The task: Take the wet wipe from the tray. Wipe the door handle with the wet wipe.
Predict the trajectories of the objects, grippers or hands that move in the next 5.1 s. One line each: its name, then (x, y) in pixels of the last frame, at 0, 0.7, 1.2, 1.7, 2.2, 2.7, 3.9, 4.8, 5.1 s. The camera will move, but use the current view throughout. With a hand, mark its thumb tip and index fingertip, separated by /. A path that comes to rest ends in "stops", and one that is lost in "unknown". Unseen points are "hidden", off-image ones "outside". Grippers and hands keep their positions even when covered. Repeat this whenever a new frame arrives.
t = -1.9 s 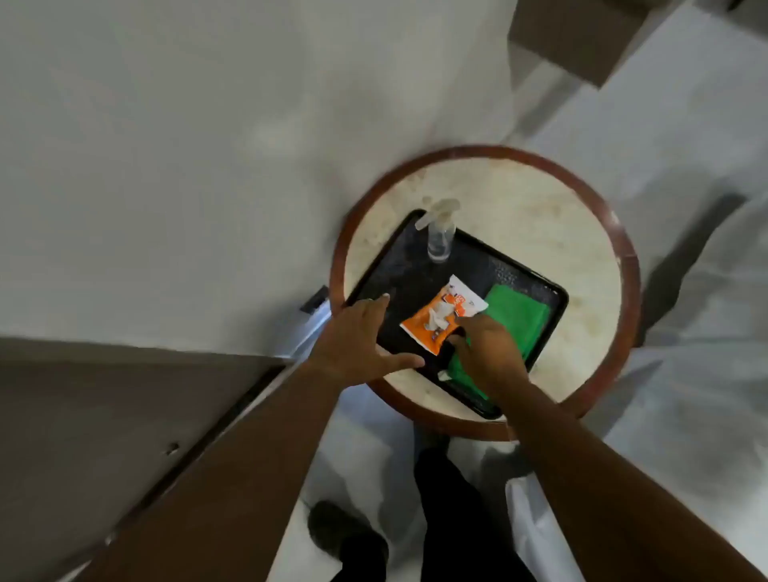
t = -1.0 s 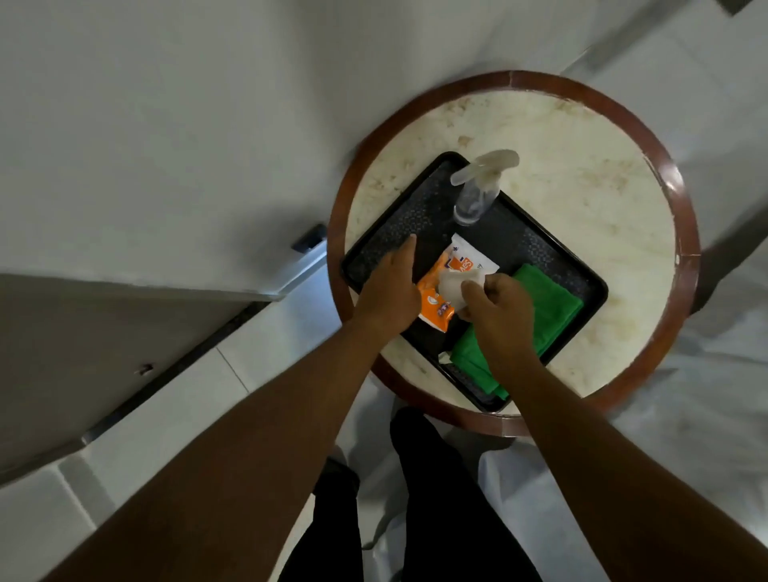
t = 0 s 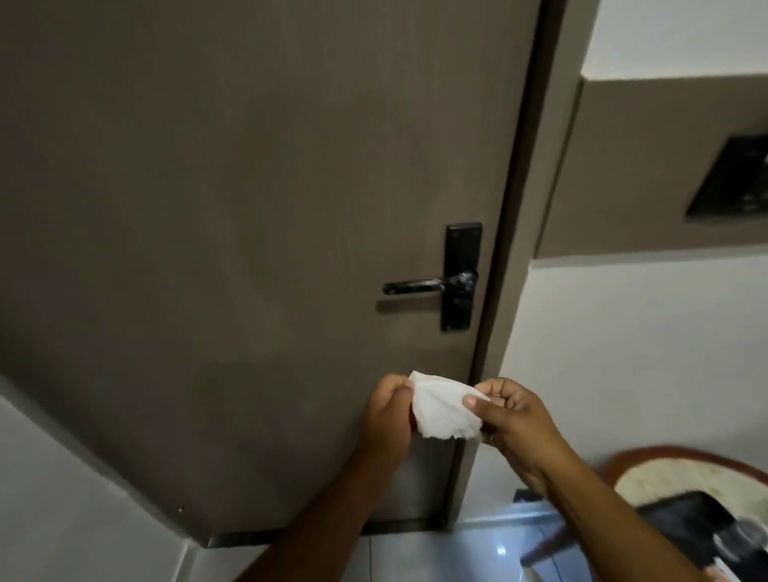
white wet wipe: (444, 406) (414, 318) (442, 296) (425, 289) (419, 305) (425, 290) (443, 270) (374, 322) (464, 267)
left hand: (406, 387)/(418, 396) (406, 301)/(399, 296) (444, 276)/(413, 273) (396, 300)/(402, 268) (374, 281)/(379, 279) (375, 286)/(381, 277) (438, 146)/(435, 66) stops
right hand: (463, 399)/(470, 403) (405, 341)/(402, 328) (454, 286)/(436, 304) (451, 261)/(437, 273) (471, 269)/(467, 273) (479, 259)/(492, 246) (419, 268)/(473, 250) (393, 305)/(383, 300) (450, 279)/(475, 248)

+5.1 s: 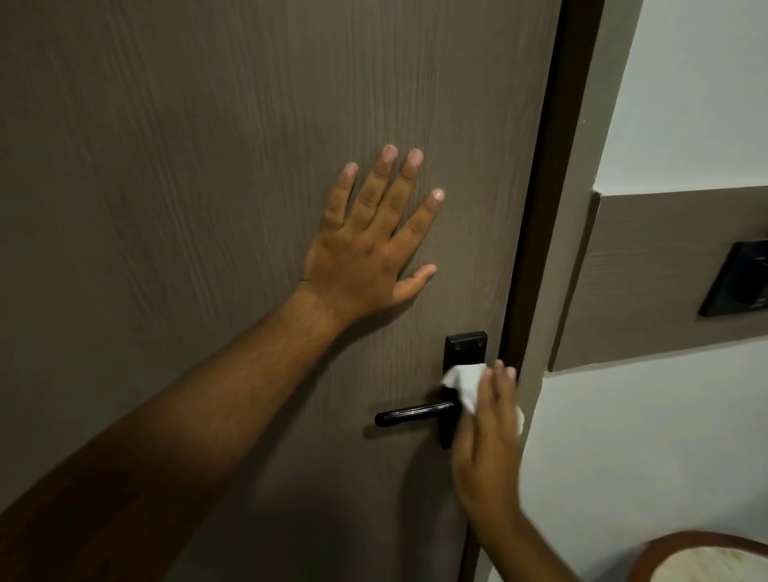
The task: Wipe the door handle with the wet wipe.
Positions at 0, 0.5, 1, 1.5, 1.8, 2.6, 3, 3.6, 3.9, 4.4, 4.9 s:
white wet wipe: (475, 390) (436, 408) (437, 404) (436, 408) (446, 405) (479, 380) (414, 429) (481, 371) (372, 419) (379, 417) (379, 422)
right hand: (460, 406)/(485, 365) (395, 441)/(441, 376) (391, 426)/(445, 371) (388, 421)/(442, 374) (414, 413)/(454, 370) (467, 383)/(500, 375) (409, 430)/(420, 416) (468, 401)/(483, 364) (348, 469)/(371, 402) (341, 471)/(374, 396) (341, 475)/(379, 400)

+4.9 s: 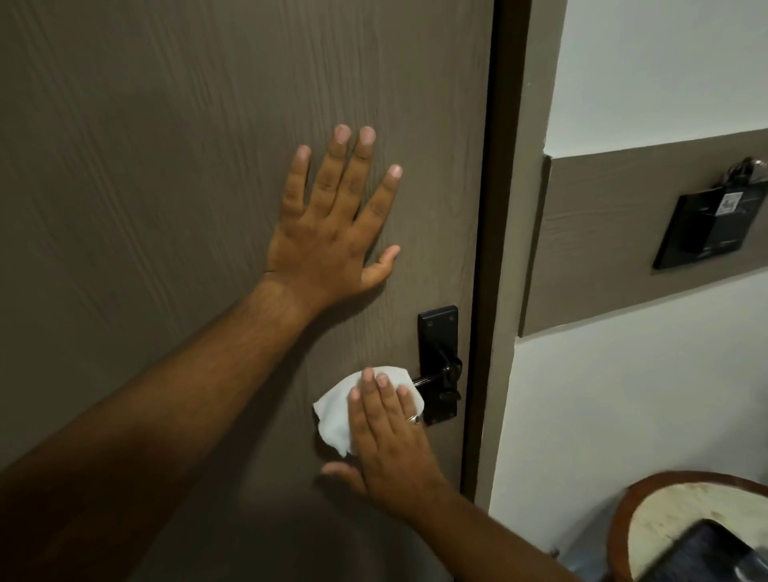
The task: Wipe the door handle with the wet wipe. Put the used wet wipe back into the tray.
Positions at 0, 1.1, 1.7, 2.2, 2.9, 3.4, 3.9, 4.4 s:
white wet wipe: (360, 406) (374, 439) (367, 394) (354, 465) (359, 461) (416, 522) outside outside
left hand: (398, 237)/(389, 154) (396, 243)/(385, 161) (393, 249)/(383, 170) (342, 447)/(355, 442) (317, 428)/(333, 439) (392, 455)/(433, 488) (635, 551)/(635, 554) (682, 563)/(686, 559)
right hand: (326, 463)/(357, 384) (384, 449)/(379, 425) (340, 446)/(344, 391) (374, 413)/(362, 413) (376, 437)/(375, 393) (458, 505)/(423, 503) outside/(685, 570) outside

